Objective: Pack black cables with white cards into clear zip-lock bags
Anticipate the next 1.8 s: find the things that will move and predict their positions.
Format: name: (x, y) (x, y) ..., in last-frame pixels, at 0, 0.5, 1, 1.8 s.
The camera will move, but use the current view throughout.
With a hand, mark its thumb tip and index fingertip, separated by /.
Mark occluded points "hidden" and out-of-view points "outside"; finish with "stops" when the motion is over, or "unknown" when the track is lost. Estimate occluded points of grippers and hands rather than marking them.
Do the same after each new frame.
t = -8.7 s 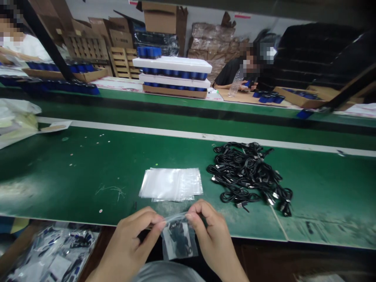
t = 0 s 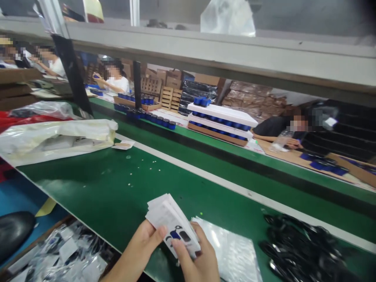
stack of white printed cards: (173, 226) (159, 249) (160, 249) (164, 245)
left hand: (167, 222)/(171, 210) (148, 224)/(147, 221) (147, 225)/(151, 227) (153, 221)/(156, 238)
right hand: (175, 235)/(177, 223) (169, 259)/(175, 237) unknown

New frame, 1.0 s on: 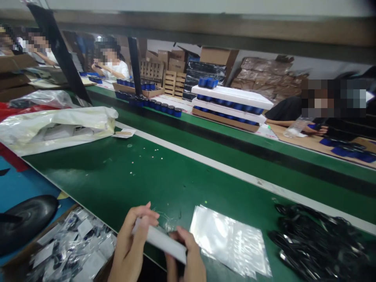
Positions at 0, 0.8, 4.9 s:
stack of white printed cards: (160, 240) (165, 236) (196, 166)
left hand: (146, 216)/(151, 218) (152, 212)/(157, 228) (194, 172)/(195, 168)

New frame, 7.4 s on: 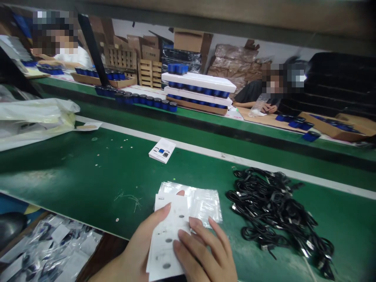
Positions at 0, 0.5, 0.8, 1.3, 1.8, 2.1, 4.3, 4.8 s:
small bunch of folded white cards: (168, 237) (174, 233) (175, 227) (174, 234) (180, 246) (182, 252) (199, 246) (196, 229)
left hand: (178, 205)/(187, 199) (174, 199)/(173, 195) (173, 199)/(170, 188) (175, 196)/(179, 195) (174, 203)/(191, 206) (200, 232)/(196, 232) (202, 246)/(196, 260) (202, 246)/(182, 265)
right hand: (183, 251)/(175, 245) (182, 246)/(180, 229) (167, 258)/(177, 220) (173, 255)/(178, 228) (195, 247)/(187, 248) (194, 249)/(184, 235) unknown

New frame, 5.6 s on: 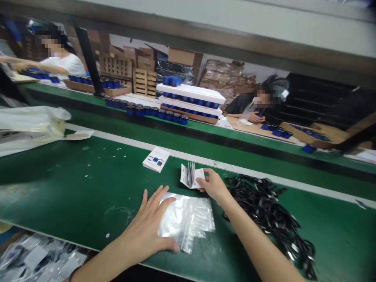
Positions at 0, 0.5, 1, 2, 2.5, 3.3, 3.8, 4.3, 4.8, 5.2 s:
clear zip-lock bag: hidden hidden hidden (179, 233) (172, 215) (170, 207) (159, 208) (157, 210) (170, 208) (171, 210)
left hand: (176, 245)/(175, 201) (177, 240)/(177, 204) (175, 200)/(172, 204) (163, 213)/(163, 207) (180, 228)/(184, 231) (179, 225)/(175, 241) (171, 219)/(168, 238) (167, 227)/(159, 249) (167, 219)/(158, 239) (172, 219)/(167, 238)
right hand: (197, 176)/(198, 172) (194, 219)/(192, 202) (195, 221)/(198, 202) (185, 240)/(188, 229) (173, 238)/(178, 220) (185, 230)/(176, 224) (185, 218)/(179, 230) (182, 227)/(178, 240) (200, 182)/(200, 186) (195, 172)/(195, 172)

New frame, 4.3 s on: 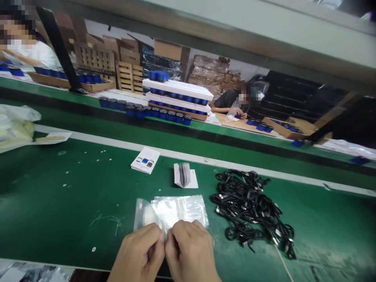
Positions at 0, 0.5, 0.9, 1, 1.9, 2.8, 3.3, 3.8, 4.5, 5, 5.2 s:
clear zip-lock bag: (148, 217) (163, 213) (163, 214) (162, 213) (150, 191) (160, 218) (170, 218) (164, 220) (166, 213) (171, 212) (168, 212)
single white printed card: hidden hidden (194, 179) (192, 177) (181, 236) (164, 219) (170, 218) (164, 216) (166, 213) (170, 209) (167, 211)
coiled black cable: hidden hidden hidden hidden hidden hidden hidden hidden (202, 217) (185, 228) (181, 227)
left hand: (159, 233)/(152, 258) (159, 224)/(151, 247) (164, 223)/(160, 245) (164, 222)/(161, 242) (149, 206)/(149, 223) (170, 242)/(172, 255) unknown
right hand: (175, 232)/(172, 245) (192, 183)/(192, 186) (187, 171)/(186, 171) (191, 170)/(191, 171) (174, 241)/(171, 251) (173, 240)/(176, 222) (175, 242)/(166, 234) (186, 234)/(185, 218) (209, 222)/(204, 220) (190, 232)/(188, 233) (190, 243)/(183, 225)

